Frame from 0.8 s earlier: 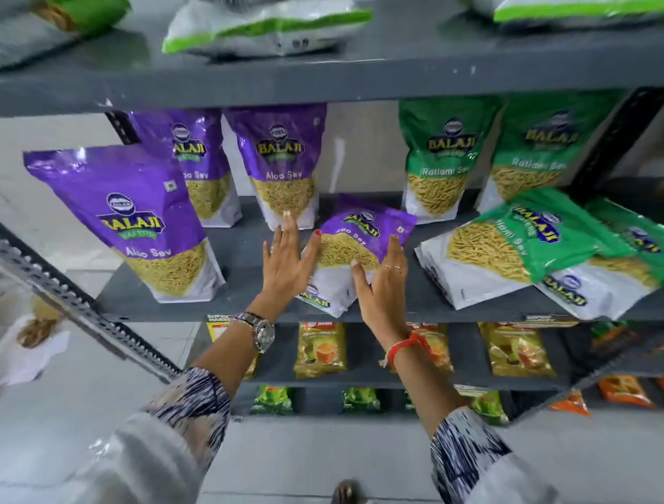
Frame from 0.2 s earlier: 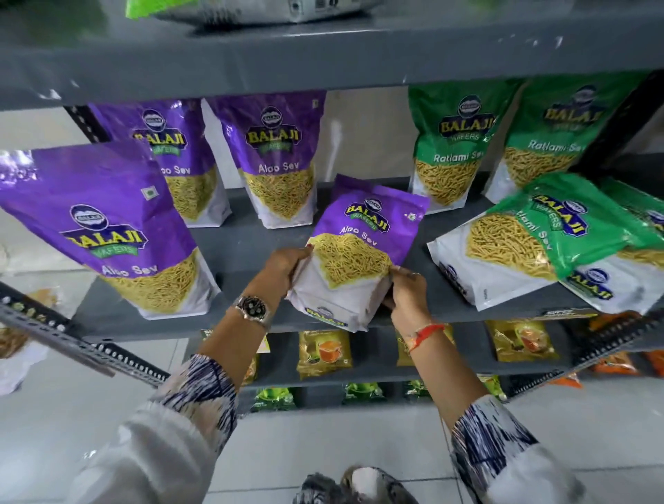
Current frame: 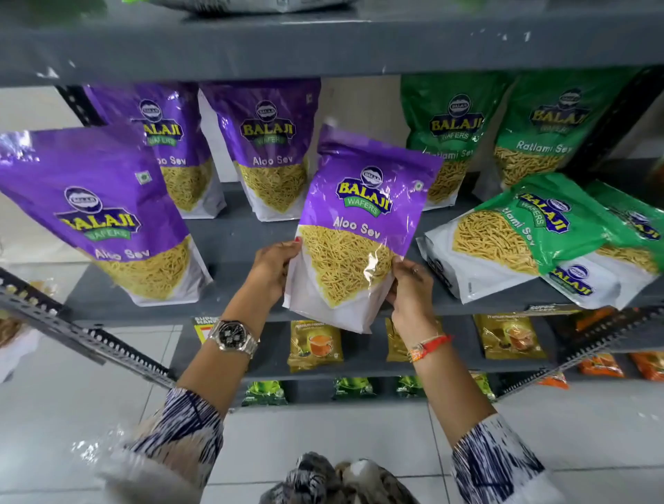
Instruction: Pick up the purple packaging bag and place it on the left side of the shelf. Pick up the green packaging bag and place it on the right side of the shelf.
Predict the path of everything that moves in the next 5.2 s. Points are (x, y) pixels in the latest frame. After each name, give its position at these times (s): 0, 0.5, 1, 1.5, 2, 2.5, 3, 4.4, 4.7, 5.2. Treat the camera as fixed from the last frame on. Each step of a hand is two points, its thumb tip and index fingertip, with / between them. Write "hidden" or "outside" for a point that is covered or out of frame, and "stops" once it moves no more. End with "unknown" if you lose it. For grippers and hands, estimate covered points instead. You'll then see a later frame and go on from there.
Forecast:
purple Balaji Aloo Sev bag: (356, 231) (357, 242) (293, 234) (268, 219) (260, 221) stops
green Balaji Ratlami Sev bag: (516, 239) (516, 239) (516, 239) (516, 239) (516, 239) (511, 238) (491, 247) (458, 209) (463, 202) (463, 202)
green Balaji Ratlami Sev bag: (617, 253) (617, 253) (617, 253) (617, 253) (617, 253) (617, 253) (617, 253) (617, 253) (617, 253) (603, 250)
left hand: (303, 245)/(307, 248) (277, 282)/(285, 290) (243, 272)/(244, 268) (223, 246)/(225, 235) (298, 268)/(271, 260) (464, 215)/(463, 236) (465, 224)/(461, 236) (403, 226)/(407, 221) (420, 238)/(403, 235) (560, 207)/(543, 205)
right hand: (392, 266)/(389, 261) (428, 274)/(430, 281) (352, 250)/(348, 251) (316, 226)/(312, 225) (432, 269)/(444, 263) (513, 281)/(507, 281) (529, 273)/(531, 276) (504, 225)/(501, 222) (531, 223)/(531, 215) (662, 279)/(662, 278)

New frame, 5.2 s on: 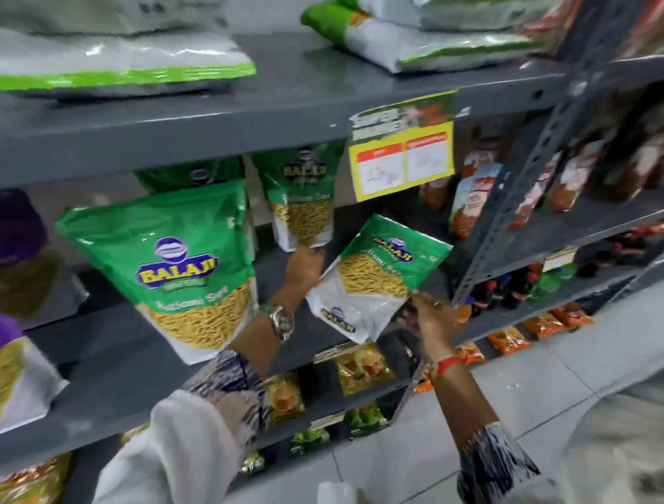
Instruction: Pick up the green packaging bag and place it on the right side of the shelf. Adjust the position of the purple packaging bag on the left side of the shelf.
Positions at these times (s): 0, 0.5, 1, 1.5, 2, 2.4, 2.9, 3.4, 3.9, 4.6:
green Balaji Ratlami Sev bag: (182, 275) (182, 275) (182, 275) (182, 275) (182, 275) (182, 275) (182, 275) (195, 278) (223, 275) (236, 267)
green Balaji Ratlami Sev bag: (373, 279) (380, 287) (381, 308) (362, 277) (346, 246) (351, 244) (358, 242) stops
left hand: (319, 250)/(315, 248) (340, 279)/(340, 283) (314, 343)/(322, 348) (297, 317)/(306, 320) (300, 281)/(305, 277) (314, 265)/(325, 257) (247, 322)/(254, 308) (125, 306)/(142, 297) (178, 303)/(191, 295) (52, 420)/(58, 402)
right hand: (413, 296)/(409, 297) (414, 301)/(413, 305) (431, 339)/(429, 334) (412, 309)/(408, 305) (387, 251)/(379, 249) (390, 247)/(373, 244) (388, 273)/(389, 267) (237, 286)/(250, 279) (265, 284)/(273, 277) (160, 384)/(172, 366)

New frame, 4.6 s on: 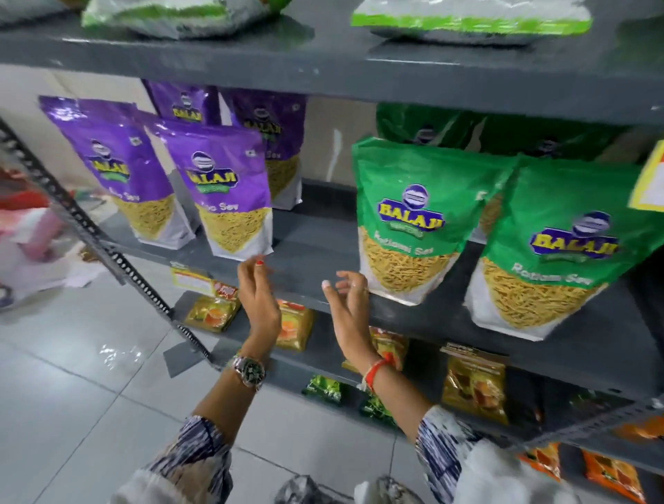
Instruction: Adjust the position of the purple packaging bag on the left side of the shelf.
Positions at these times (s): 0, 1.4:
left hand: (260, 266)/(266, 258) (115, 228)/(119, 223)
right hand: (324, 283)/(334, 276) (240, 224)/(260, 226)

